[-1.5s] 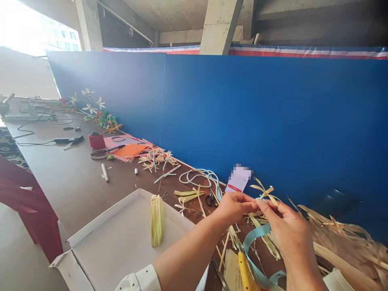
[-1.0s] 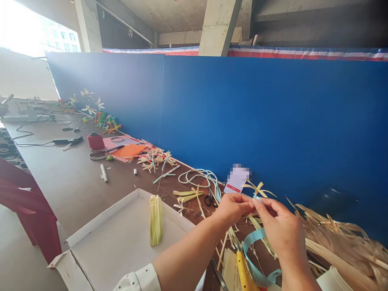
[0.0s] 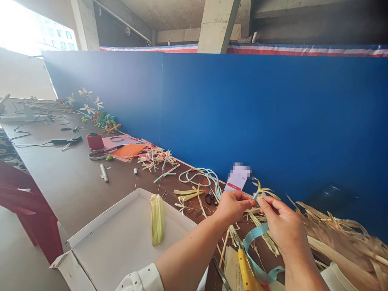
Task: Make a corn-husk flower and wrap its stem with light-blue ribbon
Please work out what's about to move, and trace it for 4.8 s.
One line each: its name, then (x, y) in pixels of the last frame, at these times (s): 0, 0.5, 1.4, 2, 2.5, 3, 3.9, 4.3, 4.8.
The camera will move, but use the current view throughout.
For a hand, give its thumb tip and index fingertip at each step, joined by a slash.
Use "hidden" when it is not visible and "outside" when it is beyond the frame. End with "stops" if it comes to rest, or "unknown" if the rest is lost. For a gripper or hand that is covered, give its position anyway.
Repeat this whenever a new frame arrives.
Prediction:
corn-husk flower: (259, 192) (258, 192) (260, 192) (273, 194) (274, 194) (278, 194) (287, 194) (290, 196) (302, 202)
light-blue ribbon: (249, 238) (247, 239) (247, 240) (255, 244) (254, 245) (246, 239) (232, 227) (231, 225) (234, 224)
left hand: (258, 201)/(255, 204) (255, 201)/(253, 204) (253, 201)/(256, 205) (254, 192)/(255, 192) (261, 213)/(259, 205) (261, 201)/(259, 201) (243, 171)/(243, 169) (193, 152)/(191, 153) (172, 146)/(172, 145)
right hand: (259, 198)/(258, 198) (258, 199)/(258, 198) (254, 196)/(259, 201) (266, 199)/(268, 203) (269, 197)/(270, 201) unknown

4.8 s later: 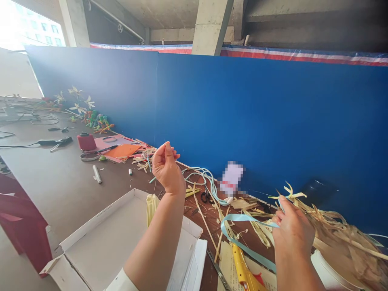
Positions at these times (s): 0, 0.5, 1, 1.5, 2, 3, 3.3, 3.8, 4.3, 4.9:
corn-husk flower: (290, 196) (279, 192) (269, 189) (269, 188) (267, 188) (263, 188) (262, 188) (260, 188) (259, 188) (262, 188)
light-blue ribbon: (228, 220) (229, 225) (230, 230) (232, 231) (232, 230) (233, 231) (233, 231) (231, 229) (230, 227) (234, 226)
left hand: (168, 146)/(167, 144) (233, 171)/(236, 171) (250, 196)/(250, 197) (249, 197)/(250, 198) (251, 198)/(250, 199) (253, 197)/(247, 197) (253, 197)/(247, 197) (253, 194)/(247, 196) (253, 201)/(251, 200) (247, 203)/(248, 204)

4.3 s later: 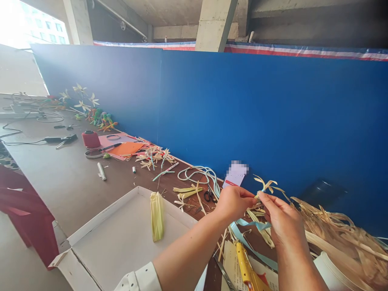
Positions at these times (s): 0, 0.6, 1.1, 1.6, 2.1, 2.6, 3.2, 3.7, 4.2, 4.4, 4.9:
light-blue ribbon: (235, 226) (239, 225) (238, 226) (238, 228) (238, 228) (239, 225) (239, 226) (241, 230) (241, 230) (240, 229) (245, 236)
left hand: (259, 201)/(256, 200) (252, 203)/(253, 204) (249, 201)/(252, 204) (252, 201)/(253, 205) (253, 202)/(253, 205) (255, 195)/(250, 197) (252, 197)/(250, 198) (252, 197)/(252, 199) (250, 195)/(251, 197) (248, 194)/(250, 196) (253, 195)/(257, 198)

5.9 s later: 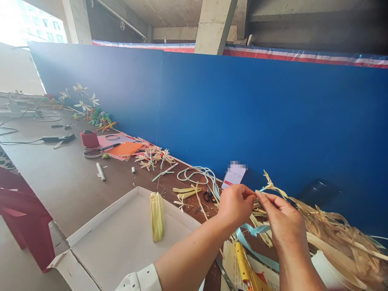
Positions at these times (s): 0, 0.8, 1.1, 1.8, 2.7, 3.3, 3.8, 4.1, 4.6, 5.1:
corn-husk flower: (269, 187) (268, 186) (265, 186) (261, 184) (262, 185) (269, 187) (273, 186) stops
light-blue ribbon: (241, 231) (242, 229) (241, 229) (242, 230) (243, 235) (247, 240) (243, 232) (243, 233) (253, 238) (250, 234)
left hand: (253, 196)/(255, 198) (261, 199)/(260, 200) (264, 201)/(262, 200) (254, 197)/(255, 199) (250, 198)/(254, 199) (257, 198)/(261, 201) (265, 205)/(262, 200) (268, 204)/(263, 202) (261, 199)/(261, 199) (256, 197)/(259, 200)
right hand: (258, 194)/(258, 193) (260, 194)/(259, 194) (260, 194)/(259, 192) (261, 194)/(257, 191) (257, 196)/(259, 197) (261, 195)/(261, 195) (266, 195)/(264, 196) (265, 196)/(263, 195) (266, 195)/(266, 194) (263, 195)/(264, 196)

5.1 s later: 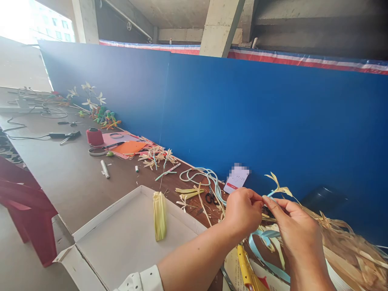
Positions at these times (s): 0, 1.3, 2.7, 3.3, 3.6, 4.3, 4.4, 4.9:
corn-husk flower: (277, 190) (275, 187) (265, 184) (276, 188) (273, 186) (265, 185) (266, 185) (277, 188)
left hand: (261, 201)/(263, 203) (274, 209)/(271, 205) (256, 199)/(259, 202) (272, 204)/(271, 203) (276, 202)/(270, 205) (262, 197)/(261, 200) (262, 197)/(261, 200) (269, 202)/(271, 203)
right hand: (268, 199)/(269, 200) (269, 197)/(267, 199) (260, 197)/(260, 197) (271, 196)/(269, 199) (271, 198)/(267, 196) (268, 201)/(263, 197) (268, 200)/(264, 197) (273, 198)/(270, 198)

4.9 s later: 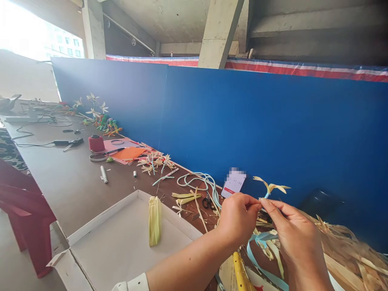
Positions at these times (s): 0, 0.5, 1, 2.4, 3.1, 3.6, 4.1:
corn-husk flower: (269, 191) (266, 189) (263, 188) (265, 189) (258, 187) (258, 186) (263, 188)
light-blue ribbon: (251, 242) (257, 243) (254, 245) (252, 244) (244, 248) (246, 249) (250, 250)
left hand: (261, 205)/(263, 206) (269, 205)/(264, 209) (258, 203)/(255, 205) (256, 203)/(256, 207) (256, 203)/(253, 205) (253, 202)/(252, 204) (252, 203)/(253, 204)
right hand: (264, 201)/(263, 201) (266, 201)/(260, 197) (259, 200)/(258, 199) (260, 202)/(258, 200) (257, 199)/(256, 196) (256, 200)/(255, 198) (257, 202)/(256, 201)

